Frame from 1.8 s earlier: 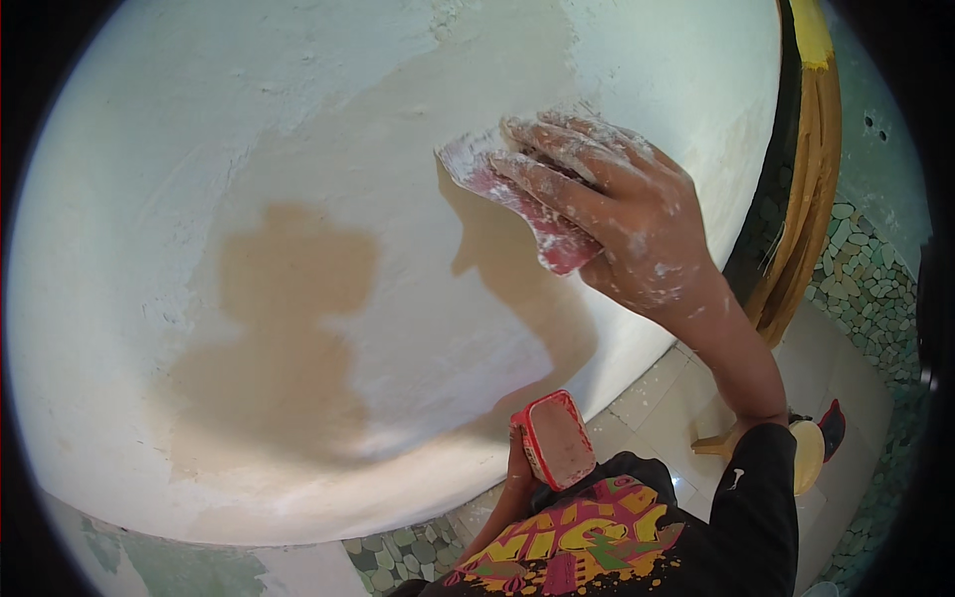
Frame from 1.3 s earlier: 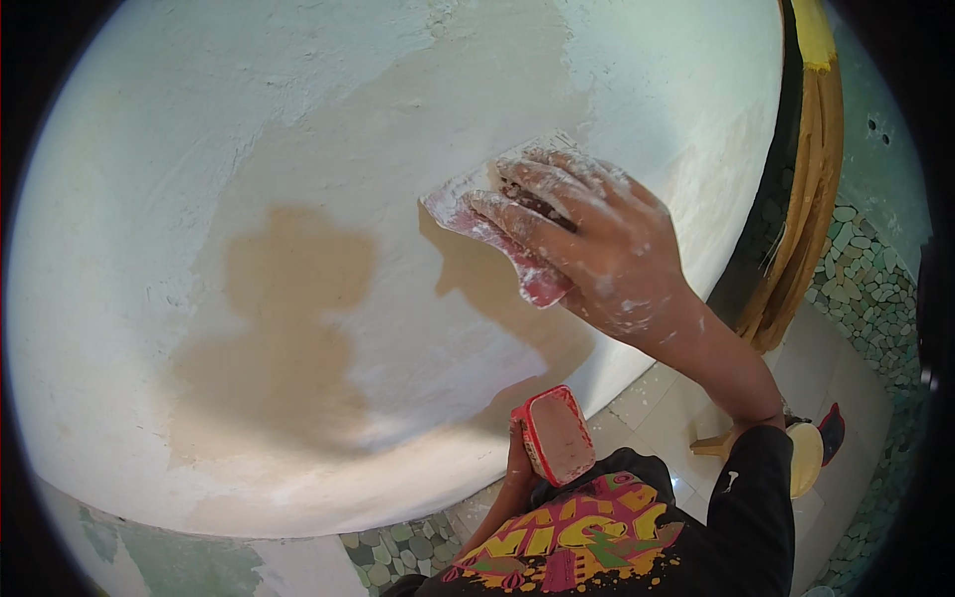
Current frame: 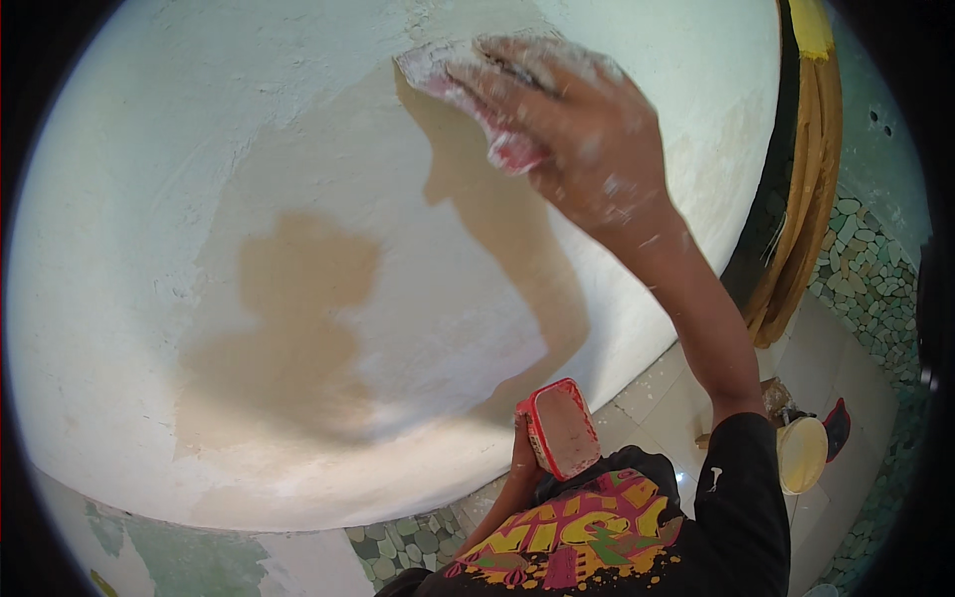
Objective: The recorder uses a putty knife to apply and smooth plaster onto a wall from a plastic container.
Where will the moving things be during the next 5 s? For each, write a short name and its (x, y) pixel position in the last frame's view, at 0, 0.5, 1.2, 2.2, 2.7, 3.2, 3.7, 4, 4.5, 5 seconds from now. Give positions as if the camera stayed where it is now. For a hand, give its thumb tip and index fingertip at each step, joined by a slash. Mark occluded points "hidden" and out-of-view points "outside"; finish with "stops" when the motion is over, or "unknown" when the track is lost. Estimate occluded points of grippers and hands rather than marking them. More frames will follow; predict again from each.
pink plastic putty knife: (472, 93) (484, 113) (539, 208) (540, 217) (537, 221) (523, 223) (530, 194) (550, 203) (559, 219) (577, 257)
right hand: (509, 139)/(470, 68) (512, 145)/(479, 101) (553, 235)/(527, 196) (549, 252)/(529, 218) (548, 261)/(534, 227) (541, 267)/(527, 230) (550, 239)/(531, 201) (558, 237)/(545, 186) (567, 246)/(551, 210) (597, 270)/(576, 240)

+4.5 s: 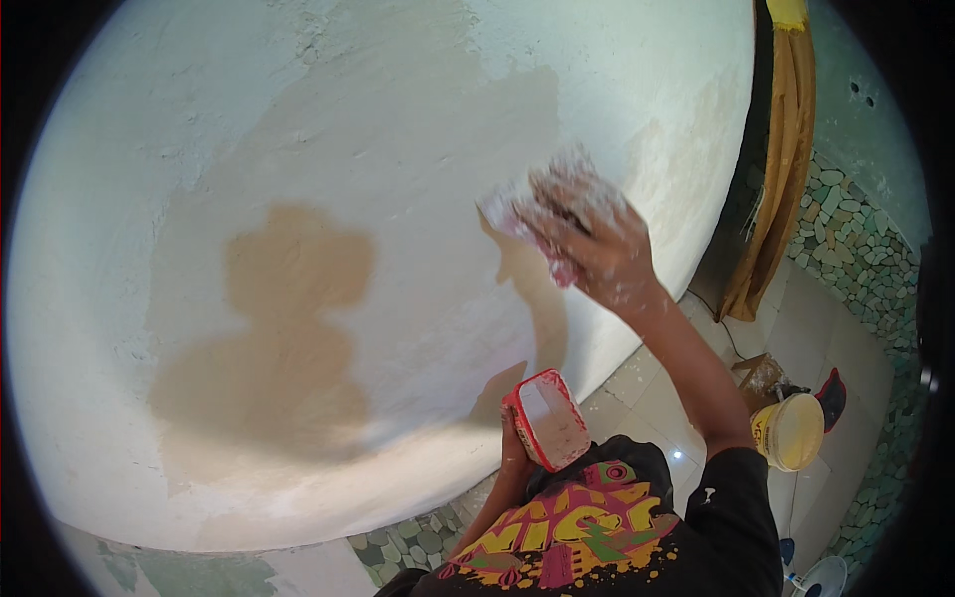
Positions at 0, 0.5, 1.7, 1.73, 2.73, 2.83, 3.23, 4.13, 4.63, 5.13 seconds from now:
pink plastic putty knife: (537, 212) (559, 251) (561, 207) (558, 199) (639, 184) (645, 118) (618, 73) (616, 8) (604, 26) (615, 95)
right hand: (548, 241)/(528, 204) (582, 264)/(558, 233) (571, 262)/(547, 224) (571, 249)/(550, 212) (644, 214)/(625, 184) (653, 150)/(633, 117) (631, 106)/(613, 61) (630, 30)/outside (638, 52)/(594, 11) (632, 115)/(604, 73)

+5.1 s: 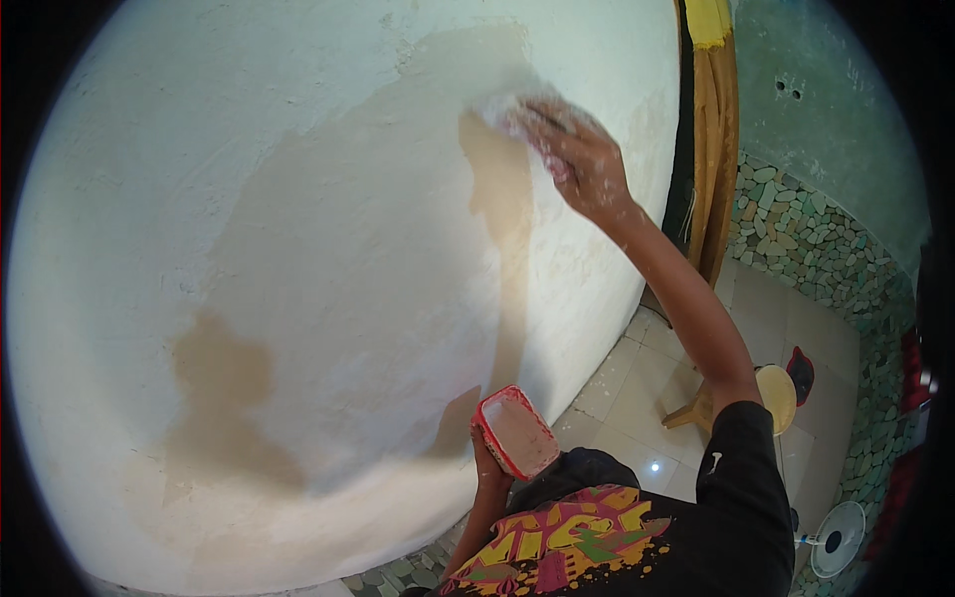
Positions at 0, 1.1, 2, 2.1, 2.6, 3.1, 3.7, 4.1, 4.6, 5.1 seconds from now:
pink plastic putty knife: (530, 130) (530, 102) (508, 177) (494, 175) (538, 139) (525, 172) (539, 208) (498, 232) (445, 193) (554, 106)
right hand: (545, 144)/(520, 113) (537, 126)/(510, 98) (514, 206)/(496, 172) (509, 197)/(495, 163) (553, 161)/(543, 124) (545, 197)/(527, 159) (544, 226)/(537, 191) (506, 246)/(500, 205) (457, 236)/(440, 185) (584, 129)/(558, 97)

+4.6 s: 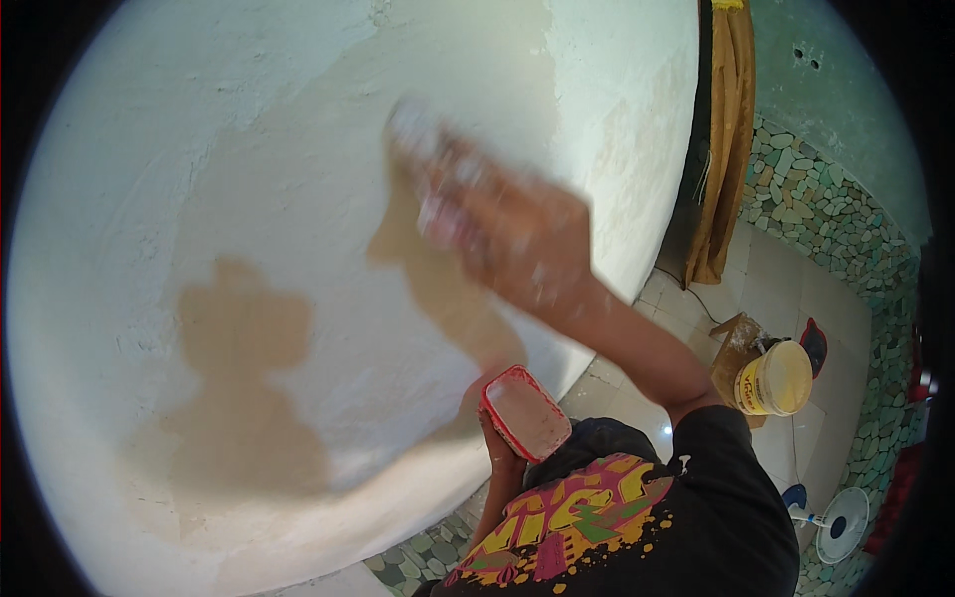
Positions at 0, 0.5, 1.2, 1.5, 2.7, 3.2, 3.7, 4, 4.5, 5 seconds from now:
pink plastic putty knife: (433, 172) (557, 62) (435, 201) (505, 81) (544, 424) (513, 413) (508, 427) (516, 432) (531, 428) (547, 399)
red plastic plaster container: (525, 413) (529, 414) (530, 414) (528, 416) (518, 423) (503, 425) (505, 430) (506, 433) (503, 435) (496, 472)
right hand: (452, 219)/(425, 164) (594, 87)/(561, 51) (456, 231)/(430, 184) (503, 120)/(470, 64) (547, 437)/(528, 406) (524, 426)/(500, 405) (525, 437)/(497, 418) (524, 444)/(501, 425) (542, 436)/(536, 413) (559, 402)/(536, 379)

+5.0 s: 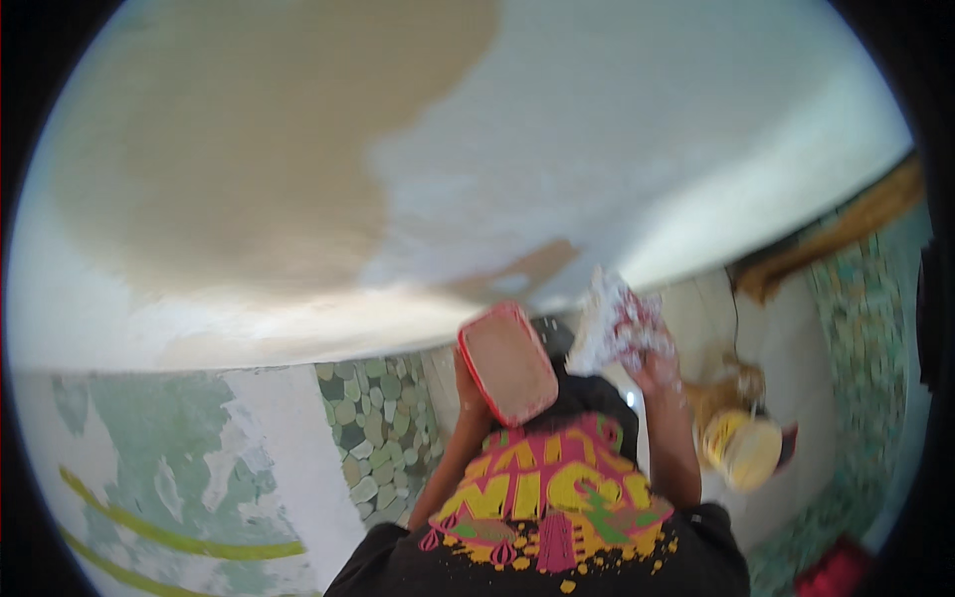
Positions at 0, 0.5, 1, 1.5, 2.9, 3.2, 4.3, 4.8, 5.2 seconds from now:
pink plastic putty knife: (615, 325) (602, 309) (589, 269) (669, 239) (368, 6) (381, 73) (484, 19) (522, 74) (353, 177)
red plastic plaster container: (507, 363) (495, 373) (482, 369) (456, 377) (452, 379) (456, 378) (468, 374) stops
left hand: (451, 348)/(489, 321) (438, 373)/(477, 336) (426, 373)/(464, 333) (408, 373)/(442, 340) (406, 355)/(449, 335) unknown
right hand: (627, 337)/(614, 297) (613, 327)/(601, 276) (597, 308)/(596, 229) (605, 301)/(682, 177) (455, 48)/outside (446, 126)/(316, 45) (662, 89)/outside (631, 117)/outside (441, 181)/(290, 131)

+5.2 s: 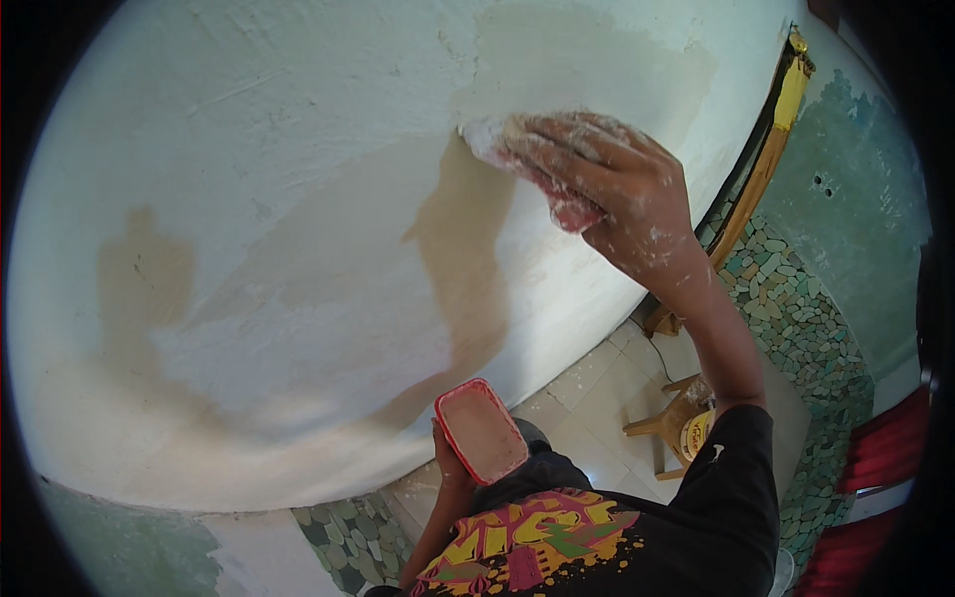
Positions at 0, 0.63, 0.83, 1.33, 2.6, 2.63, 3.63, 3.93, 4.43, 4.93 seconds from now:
pink plastic putty knife: (530, 164) (543, 145) (489, 78) (538, 49) (471, 166) (459, 158) (418, 213) (463, 86) (477, 108) (472, 152)
right hand: (560, 170)/(529, 132) (568, 161)/(527, 117) (503, 107)/(501, 49) (556, 107)/(528, 37) (477, 196)/(459, 142) (465, 188)/(447, 130) (456, 230)/(427, 175) (509, 122)/(481, 59) (504, 144)/(485, 93) (507, 162)/(476, 118)

